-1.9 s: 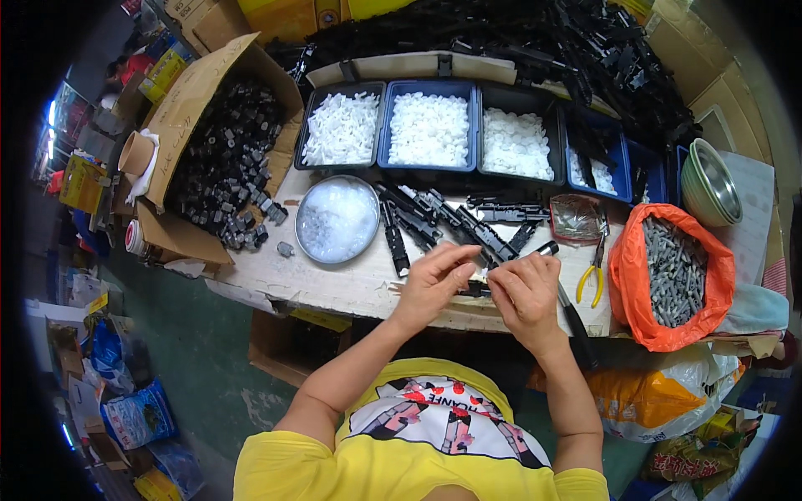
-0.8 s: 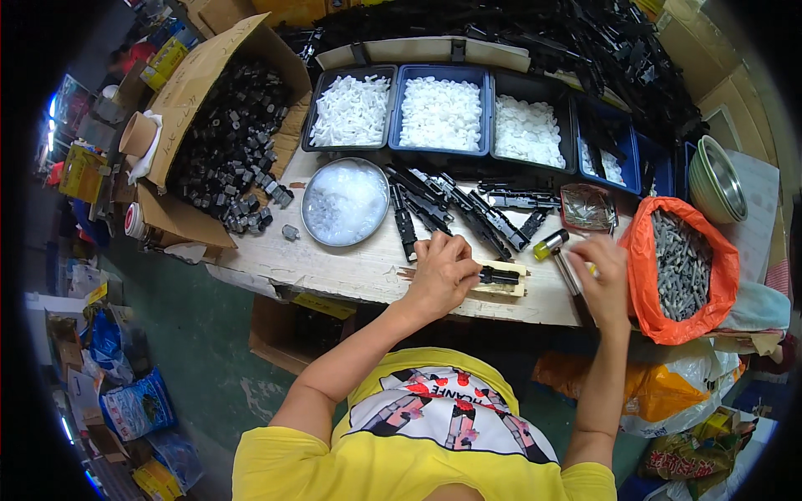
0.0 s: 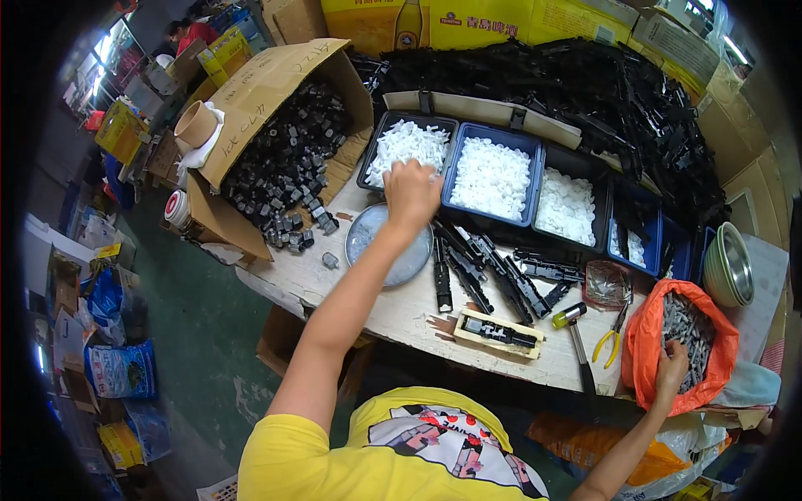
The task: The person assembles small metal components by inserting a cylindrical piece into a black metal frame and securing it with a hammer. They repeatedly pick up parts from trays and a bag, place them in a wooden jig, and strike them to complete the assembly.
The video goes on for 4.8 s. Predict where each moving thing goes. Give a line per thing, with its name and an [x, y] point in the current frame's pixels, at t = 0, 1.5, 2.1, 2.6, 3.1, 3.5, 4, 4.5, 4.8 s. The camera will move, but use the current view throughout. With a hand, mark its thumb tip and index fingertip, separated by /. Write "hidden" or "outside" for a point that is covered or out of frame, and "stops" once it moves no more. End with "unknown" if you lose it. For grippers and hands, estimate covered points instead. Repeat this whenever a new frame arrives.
grey cylindrical piece: hidden hidden [649, 332] [536, 327] [518, 336] [526, 338] [517, 336] stops
white plastic pin: hidden [362, 230] [425, 261] [502, 322] [505, 334] hidden hidden hidden hidden
left hand: [440, 182]/[433, 179] [357, 233]/[357, 228] [421, 269]/[423, 262] [495, 327]/[498, 318] [497, 339]/[503, 331] [492, 339]/[498, 322] [493, 338]/[499, 320] [488, 338]/[496, 335] [489, 339]/[497, 335]
right hand: [662, 352]/[668, 346] [663, 338]/[667, 333] [646, 335]/[647, 325] [544, 338]/[551, 330] [524, 345]/[532, 335] [539, 350]/[543, 338] [529, 345]/[532, 334] [534, 355]/[527, 346] [536, 352]/[525, 345]

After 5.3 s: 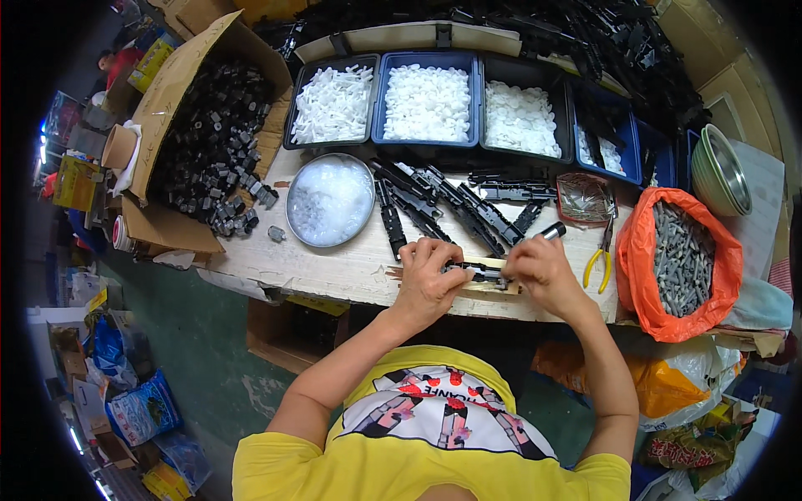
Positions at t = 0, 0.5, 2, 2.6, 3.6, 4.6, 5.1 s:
yellow-faced hammer with black grip: [553, 233] [553, 233] [553, 233] [553, 233] [551, 326] [510, 281] [523, 322]
long black frame: [476, 272] [474, 275] [467, 274] [448, 272] [470, 274] [447, 272] [471, 274]
long black cover half: [482, 208] hidden [490, 210] [447, 267] [470, 269] [446, 267] [471, 271]
long black frame: [446, 190] [449, 188] [427, 99] stops
left hand: [461, 282]/[470, 276] [462, 284]/[470, 277] [418, 188]/[413, 165] [426, 277]/[435, 253] [439, 280]/[476, 272] [431, 281]/[409, 229] [447, 292]/[454, 239]
right hand: [521, 278]/[509, 270] [456, 187]/[460, 178] [506, 253]/[508, 228] [465, 282]/[463, 261] [524, 306]/[531, 298] [463, 255]/[475, 256] [485, 302]/[491, 287]

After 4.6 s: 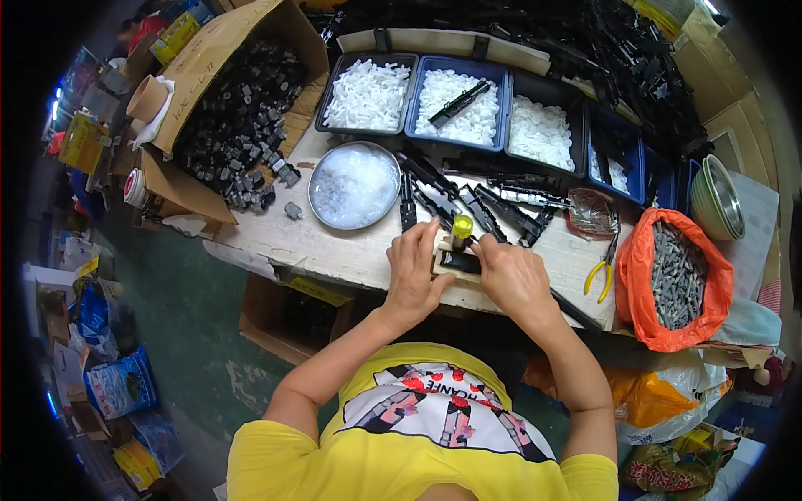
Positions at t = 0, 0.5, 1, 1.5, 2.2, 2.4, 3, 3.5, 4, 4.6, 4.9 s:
yellow-faced hammer with black grip: [524, 278] [533, 317] [580, 285] stops
yellow-handled pliers: [604, 266] [604, 266] [608, 265] [568, 284] [493, 295] [489, 306] [605, 257] stops
long black frame: [464, 266] [485, 270] [474, 254] [458, 281] [447, 280] [419, 307] hidden hidden hidden hidden hidden
long black cover half: [464, 261] [485, 267] [474, 251] [460, 277] [450, 276] [419, 307] hidden hidden hidden hidden hidden
long black frame: [459, 103] [459, 103] [459, 103] [459, 103] [459, 103] [459, 103] [459, 103] [459, 103] [483, 160] [472, 262] [481, 266]
small grey block: [293, 210] [293, 210] [293, 210] [293, 210] [293, 210] [293, 210] [293, 210] [296, 211] [284, 220] [442, 257] [450, 261]
left hand: [444, 275]/[433, 220] [458, 287]/[472, 235] [473, 260]/[482, 234] [473, 264]/[482, 251] [463, 278]/[461, 256] [451, 286]/[459, 285] [311, 313]/[303, 294] [303, 222]/[300, 206] [295, 230]/[291, 218] [445, 268]/[446, 251] [449, 270]/[452, 252]
right hand: [479, 252]/[490, 254] [495, 299]/[502, 285] [590, 269]/[605, 271] [554, 288]/[560, 290] [487, 310]/[497, 302] [483, 322]/[497, 318] [596, 261]/[604, 269] [504, 146]/[486, 132] [491, 182]/[480, 173] [472, 278]/[468, 265] [475, 282]/[472, 261]

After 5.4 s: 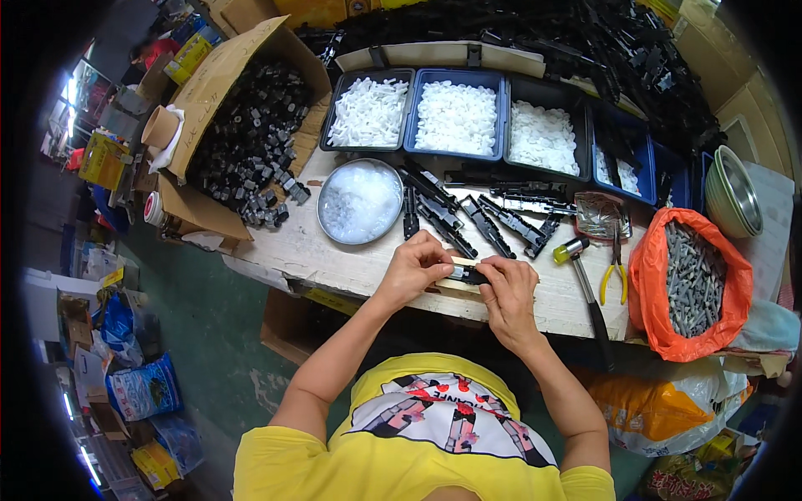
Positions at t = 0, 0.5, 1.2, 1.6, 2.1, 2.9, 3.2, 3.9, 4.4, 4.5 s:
small white plastic piece: hidden hidden [494, 206] [503, 257] [495, 254] hidden hidden hidden hidden hidden
small white plastic piece: hidden hidden hidden hidden hidden hidden hidden hidden [522, 228] [518, 247]
left hand: [452, 271]/[449, 266] [473, 148]/[463, 141] [486, 203]/[491, 191] [500, 262]/[506, 236] [491, 259]/[497, 241] [467, 278]/[471, 262] [473, 277]/[473, 262] [537, 143]/[540, 142] [518, 226]/[522, 223] [510, 247]/[516, 239]
right hand: [483, 289]/[481, 269] [599, 223]/[600, 216] [575, 223]/[572, 217] [518, 247]/[515, 241] [503, 255]/[505, 247] [484, 276]/[478, 272] [537, 251]/[536, 241] [593, 225]/[591, 217] [551, 229]/[551, 228] [537, 238]/[539, 235]

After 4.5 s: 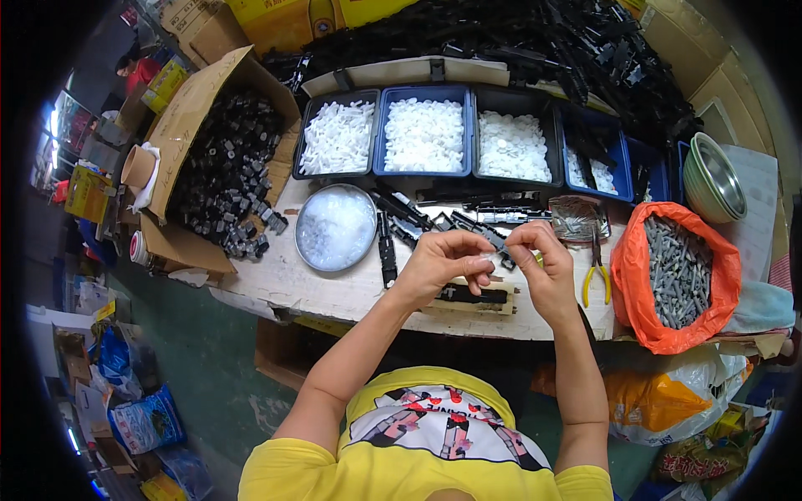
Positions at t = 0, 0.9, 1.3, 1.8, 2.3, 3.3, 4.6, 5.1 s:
small white plastic piece: [493, 259] [470, 277] hidden hidden hidden hidden hidden hidden
small white plastic piece: hidden hidden hidden hidden hidden hidden [491, 269] [471, 281]
left hand: [485, 260]/[491, 252] [460, 279]/[467, 272] [449, 305]/[454, 284] [519, 251]/[516, 239] [574, 175]/[576, 171] [564, 175]/[564, 178] [480, 273]/[487, 265] [455, 288]/[459, 275]
right hand: [511, 249]/[513, 246] [479, 284]/[480, 278] [472, 302]/[468, 295] [568, 239]/[569, 235] [563, 234]/[561, 225] [587, 233]/[587, 230] [498, 264]/[495, 261] [482, 291]/[483, 286]

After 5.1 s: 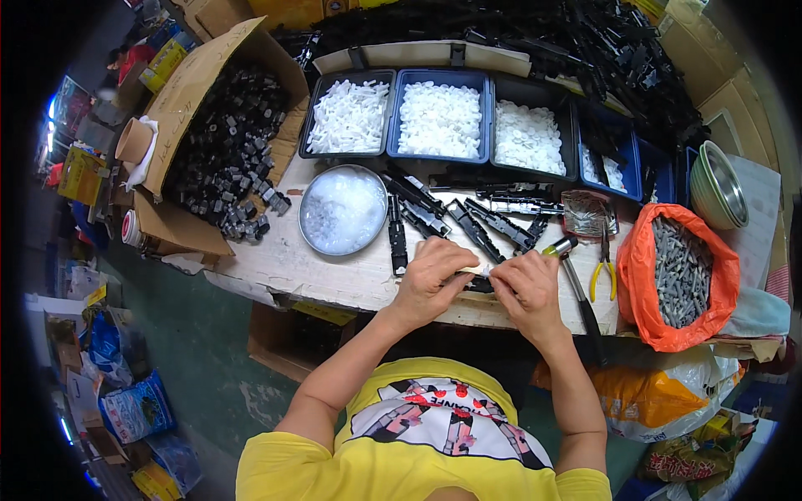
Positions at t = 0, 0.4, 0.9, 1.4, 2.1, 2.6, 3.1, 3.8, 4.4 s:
grey cylindrical piece: hidden hidden hidden hidden hidden hidden [638, 251] [477, 274] [509, 288]
white plastic pin: hidden hidden hidden hidden [365, 103] [315, 194] [314, 205] [458, 268] hidden
left hand: [468, 277]/[473, 264] [465, 289]/[465, 285] [471, 289]/[474, 277] [473, 291]/[474, 278] [366, 110]/[363, 106] [312, 206]/[310, 197] [309, 205]/[307, 199] [450, 277]/[451, 267] [468, 290]/[469, 269]
right hand: [495, 281]/[497, 276] [486, 289]/[487, 287] [575, 251]/[578, 245] [657, 274]/[668, 265] [675, 266]/[678, 260] [677, 268]/[681, 260] [637, 255]/[639, 244] [488, 284]/[486, 270] [526, 289]/[525, 290]

